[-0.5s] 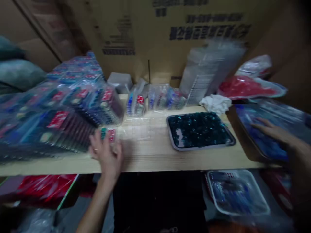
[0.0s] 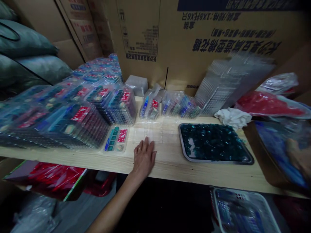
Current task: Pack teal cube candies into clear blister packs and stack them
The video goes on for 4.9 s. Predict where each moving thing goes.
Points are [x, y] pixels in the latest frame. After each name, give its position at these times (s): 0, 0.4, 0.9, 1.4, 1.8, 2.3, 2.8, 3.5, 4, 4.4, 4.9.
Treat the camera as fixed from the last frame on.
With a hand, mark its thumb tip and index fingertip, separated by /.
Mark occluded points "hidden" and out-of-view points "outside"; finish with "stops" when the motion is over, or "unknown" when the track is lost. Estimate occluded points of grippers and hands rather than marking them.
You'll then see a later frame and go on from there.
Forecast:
clear blister tray: [158, 138] [158, 138] [158, 138] [145, 151] [166, 166] [164, 154] [174, 147] [169, 144] stops
teal cube candy: hidden hidden hidden hidden hidden hidden [186, 142] [173, 144] [171, 147] [170, 147] [170, 150]
left hand: [155, 151]/[154, 142] [153, 148]/[156, 142] [153, 154]/[154, 144] [149, 174]/[152, 161] [153, 189]/[167, 184] [170, 178]/[171, 162] [177, 152]/[177, 147] [176, 144]/[173, 142] [173, 149]/[170, 141] [171, 151]/[171, 145] [170, 153]/[174, 150]

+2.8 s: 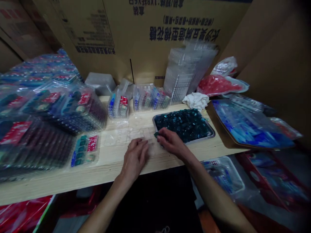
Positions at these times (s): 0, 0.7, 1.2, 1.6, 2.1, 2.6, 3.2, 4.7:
clear blister tray: [147, 142] [139, 142] stops
teal cube candy: [156, 135] [144, 141] [143, 144] [142, 145] [143, 147] [142, 145] [140, 146] [141, 147]
left hand: [149, 147]/[150, 142] [145, 140]/[145, 138] [143, 145]/[141, 139] [143, 148]/[144, 142] [143, 150]/[147, 146] [137, 147]/[138, 146] [139, 148]/[139, 150] [140, 151]/[136, 154]
right hand: [158, 138]/[159, 139] [147, 145]/[145, 146] [144, 144]/[146, 146] [145, 146]/[146, 148] [146, 149]/[145, 151] [146, 147]/[145, 149] [145, 147]/[143, 147] [145, 149]/[143, 146]

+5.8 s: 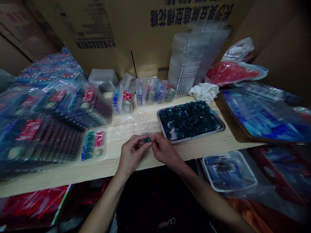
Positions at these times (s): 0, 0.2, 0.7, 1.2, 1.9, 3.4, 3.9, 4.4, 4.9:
clear blister tray: [144, 135] [144, 135] [144, 135] [144, 135] [148, 148] [147, 149] [150, 155] [145, 146] [141, 140]
teal cube candy: [148, 140] [146, 143] [142, 149] [140, 139] [150, 137] [152, 138] hidden hidden hidden
left hand: [151, 144]/[149, 137] [147, 144]/[146, 139] [141, 151]/[146, 144] [139, 138]/[141, 135] [150, 136]/[153, 135] [150, 142]/[153, 140] [150, 150]/[157, 140] [144, 142]/[152, 130] [156, 116]/[162, 112]
right hand: [152, 143]/[152, 144] [148, 145]/[151, 147] [148, 149]/[145, 149] [156, 150]/[147, 141] [160, 165]/[150, 157] [161, 164]/[150, 156] [163, 166]/[148, 156] [156, 152]/[148, 144] [180, 122]/[176, 118]

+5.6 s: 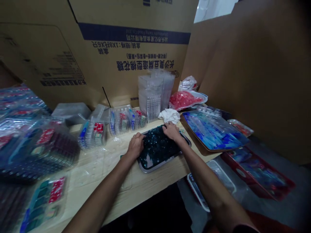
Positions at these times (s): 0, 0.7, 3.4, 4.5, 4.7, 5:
tray of teal candies: [162, 146] [155, 149] [157, 147] [163, 148] [161, 150] [162, 150]
white cloth: [169, 116] [165, 119] [174, 120] stops
left hand: [142, 140]/[146, 136] [133, 140]/[135, 135] [136, 138]/[141, 136] [151, 136]/[149, 133] [146, 137]/[148, 135] [144, 137]/[147, 135]
right hand: [165, 126]/[165, 124] [171, 123]/[173, 114] unknown

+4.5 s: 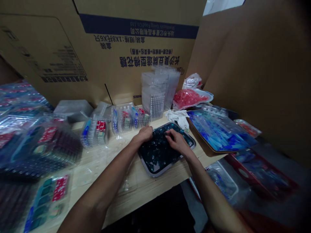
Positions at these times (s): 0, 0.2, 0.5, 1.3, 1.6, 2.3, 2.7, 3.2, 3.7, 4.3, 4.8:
tray of teal candies: [166, 148] [165, 150] [165, 150] [165, 146] [169, 141] stops
teal cube candy: hidden hidden hidden [165, 138] [161, 145] [126, 170] [121, 170] hidden hidden [127, 170] [127, 170]
teal cube candy: hidden hidden hidden hidden hidden hidden hidden hidden hidden [132, 152] [126, 183]
left hand: [154, 135]/[152, 132] [149, 136]/[151, 134] [147, 136]/[150, 135] [162, 179]/[162, 173] [159, 158]/[159, 157] [121, 173]/[121, 166] [116, 173]/[120, 169] [124, 175]/[130, 174] [154, 141]/[157, 140] [133, 152]/[132, 145] [127, 181]/[129, 181]
right hand: [167, 137]/[166, 135] [169, 140]/[167, 139] [169, 140]/[167, 139] [165, 138]/[164, 135] [160, 150]/[162, 148] [132, 175]/[126, 173] [135, 203]/[123, 198] [135, 202]/[123, 197] [155, 180]/[146, 176] [153, 173]/[143, 170] [142, 205]/[130, 205]

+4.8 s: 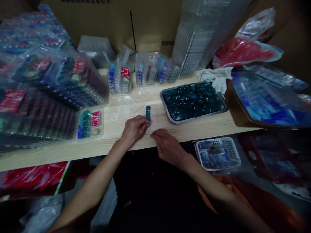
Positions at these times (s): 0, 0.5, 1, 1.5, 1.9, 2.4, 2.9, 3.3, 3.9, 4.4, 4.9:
clear blister tray: [146, 120] [153, 120] [145, 118] [145, 118] [145, 118] [145, 118] [145, 118] [145, 119] [142, 120] stops
teal cube candy: hidden hidden hidden [178, 97] [162, 100] [155, 108] [142, 114] [148, 126] [141, 122] [142, 123] [146, 126]
left hand: [148, 123]/[150, 124] [168, 109]/[171, 108] [185, 95]/[188, 89] [181, 95]/[180, 93] [166, 101]/[162, 98] [155, 106]/[156, 104] [143, 115]/[142, 110] [149, 128]/[152, 129] [142, 124]/[141, 120] [143, 124]/[141, 121] [147, 130]/[151, 131]
right hand: [160, 142]/[150, 140] [168, 138]/[160, 132] [191, 130]/[183, 123] [179, 100]/[178, 98] [163, 104]/[161, 101] [157, 109]/[154, 107] [158, 117]/[153, 117] [160, 138]/[152, 136] [160, 139]/[151, 135] [153, 136]/[141, 125] [159, 143]/[148, 140]

